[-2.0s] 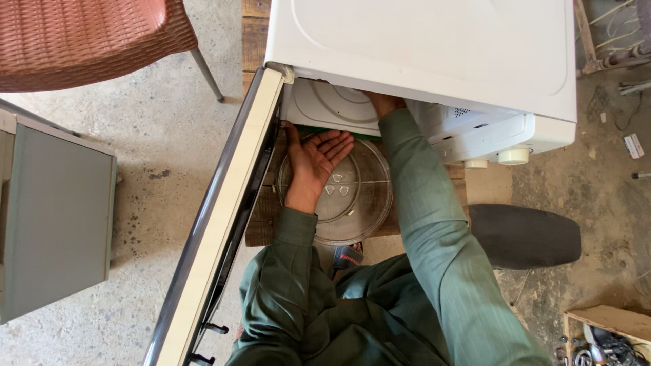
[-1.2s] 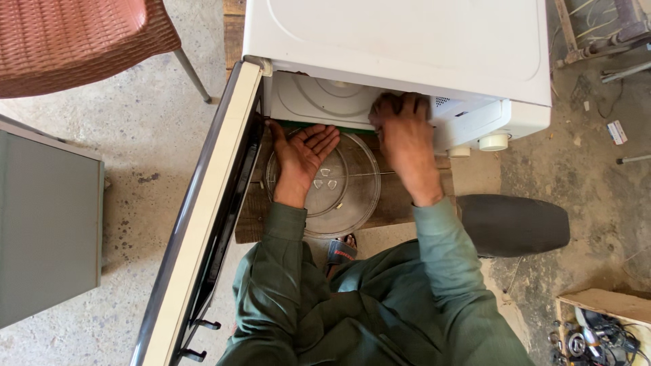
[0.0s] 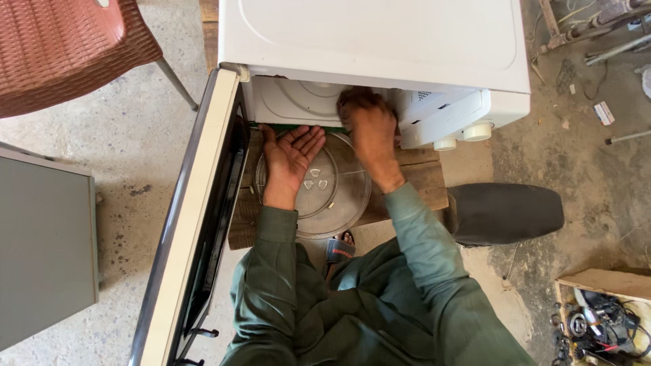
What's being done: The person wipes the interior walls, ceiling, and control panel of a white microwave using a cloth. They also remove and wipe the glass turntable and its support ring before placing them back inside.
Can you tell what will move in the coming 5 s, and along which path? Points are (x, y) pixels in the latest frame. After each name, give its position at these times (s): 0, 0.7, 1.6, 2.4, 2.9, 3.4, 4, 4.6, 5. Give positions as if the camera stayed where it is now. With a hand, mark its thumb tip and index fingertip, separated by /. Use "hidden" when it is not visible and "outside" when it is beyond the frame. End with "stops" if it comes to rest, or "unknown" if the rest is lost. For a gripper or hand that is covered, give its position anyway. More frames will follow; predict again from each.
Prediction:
mauve cleaning cloth: (358, 101) (371, 136) (410, 115) (449, 119) (445, 109) (442, 137) (470, 123) (410, 150) (474, 105)
left hand: (260, 127)/(306, 130) (369, 145)/(359, 115) (403, 118)/(395, 89) (452, 121)/(437, 100) (478, 105)/(435, 86) (467, 146)/(427, 122) (450, 132)/(465, 110) (413, 159)/(407, 148) (455, 133)/(476, 111)
right hand: (354, 118)/(344, 109) (375, 156)/(372, 144) (489, 152)/(489, 142) (482, 145)/(470, 125) (479, 143)/(466, 125) stops

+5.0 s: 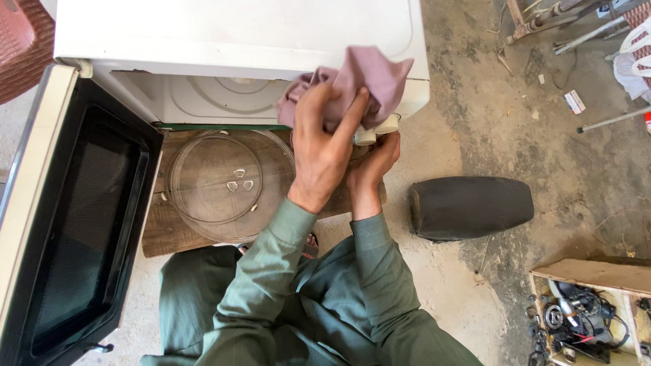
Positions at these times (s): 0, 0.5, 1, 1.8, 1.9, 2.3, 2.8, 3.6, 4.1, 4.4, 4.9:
mauve cleaning cloth: (356, 86) (334, 70) (211, 55) (212, 52) (254, 56) (370, 68) (391, 70) (383, 87) (381, 97) (352, 122) (332, 149)
left hand: (346, 118)/(357, 93) (322, 97)/(333, 71) (207, 75)/(195, 59) (241, 81)/(211, 68) (266, 85)/(250, 75) (372, 121)/(369, 110) (379, 76)/(376, 73) (413, 95)/(416, 83) (383, 122)/(379, 93) (351, 134)/(352, 120) (331, 154)/(331, 140)
right hand: (395, 130)/(382, 113) (395, 128)/(385, 112) (394, 129)/(385, 116) (392, 132)/(382, 119) (392, 133)/(381, 120) (371, 130)/(353, 121) (390, 133)/(380, 122) (387, 128)/(381, 114) (387, 125)/(374, 118) (391, 126)/(377, 118) (395, 128)/(382, 116)

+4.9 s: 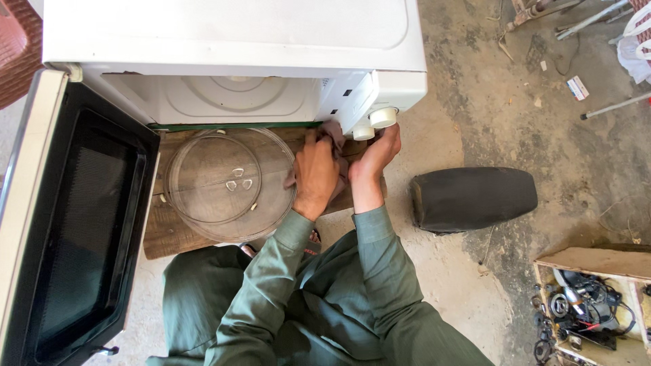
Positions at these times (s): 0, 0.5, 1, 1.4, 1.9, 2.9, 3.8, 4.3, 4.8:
mauve cleaning cloth: (332, 144) (342, 124) (347, 119) (354, 121) (354, 122) (336, 146) (338, 142) (333, 126) (314, 139)
left hand: (331, 150)/(330, 135) (340, 133)/(342, 117) (335, 129)/(346, 110) (348, 126)/(350, 112) (346, 126)/(347, 114) (331, 154)/(339, 141) (332, 153)/(337, 140) (333, 144)/(323, 127) (326, 151)/(329, 130)

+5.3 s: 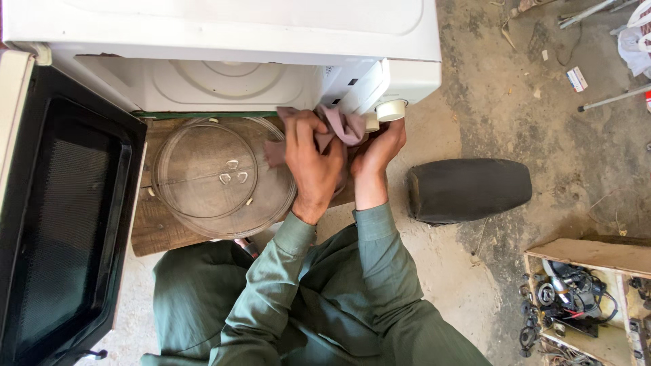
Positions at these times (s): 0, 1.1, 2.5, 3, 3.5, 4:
mauve cleaning cloth: (331, 132) (311, 127) (323, 132) (325, 129) (311, 134) (303, 135)
left hand: (332, 135)/(322, 126) (333, 155)/(331, 139) (333, 138)/(336, 120) (337, 133)/(337, 110) (332, 137)/(338, 112) (329, 136)/(337, 118)

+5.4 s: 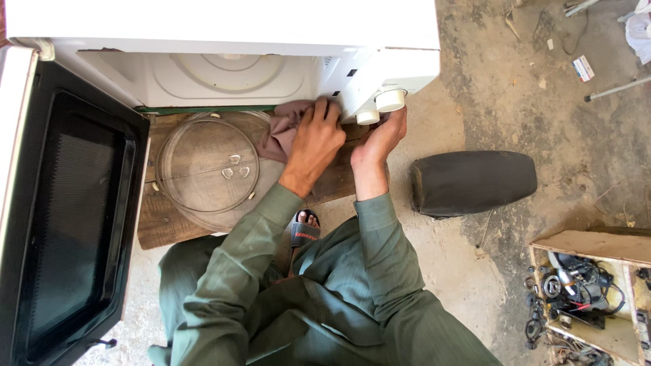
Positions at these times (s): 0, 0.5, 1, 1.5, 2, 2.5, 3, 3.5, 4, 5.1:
mauve cleaning cloth: (288, 129) (347, 109) (347, 123) (336, 149) (243, 142) (288, 96) (240, 25) (61, 8) (32, 115) (11, 110)
left hand: (330, 133)/(328, 126) (341, 120)/(342, 92) (350, 122)/(342, 103) (324, 145)/(331, 124) (243, 140)/(227, 130) (247, 154)/(236, 118) (230, 135)/(232, 121) (232, 139)/(233, 127) (239, 137)/(227, 115) (240, 140)/(227, 121)
right hand: (400, 104)/(389, 92) (383, 100)/(381, 91) (399, 99)/(382, 86) (398, 104)/(392, 93) (270, 171)/(261, 122) (292, 124)/(288, 112) (220, 50)/(185, 35) (77, 59)/outside (70, 169)/(31, 183) (40, 151)/outside

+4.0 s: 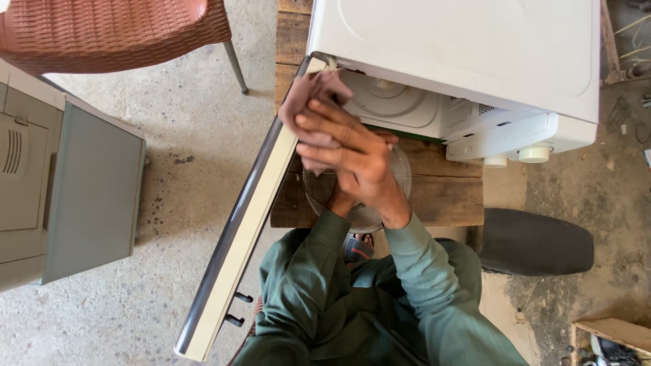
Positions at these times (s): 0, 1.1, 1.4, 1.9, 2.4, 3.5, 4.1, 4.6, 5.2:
mauve cleaning cloth: (315, 104) (317, 99) (312, 106) (252, 217) (239, 213) (292, 169) (301, 173) (294, 173) (268, 265)
left hand: (389, 149)/(387, 130) (389, 152)/(380, 133) (392, 150)/(392, 142) (391, 146)/(396, 139) (390, 146)/(396, 137) (383, 144)/(388, 137) (349, 230)/(351, 214) (209, 356)/(180, 331) (219, 349)/(191, 321)
right hand: (314, 147)/(299, 152) (303, 130)/(280, 111) (294, 139)/(272, 122) (233, 320)/(205, 285) (221, 280)/(201, 276) (294, 176)/(314, 118) (290, 165)/(321, 111) (270, 184)/(304, 140) (269, 293)/(259, 242)

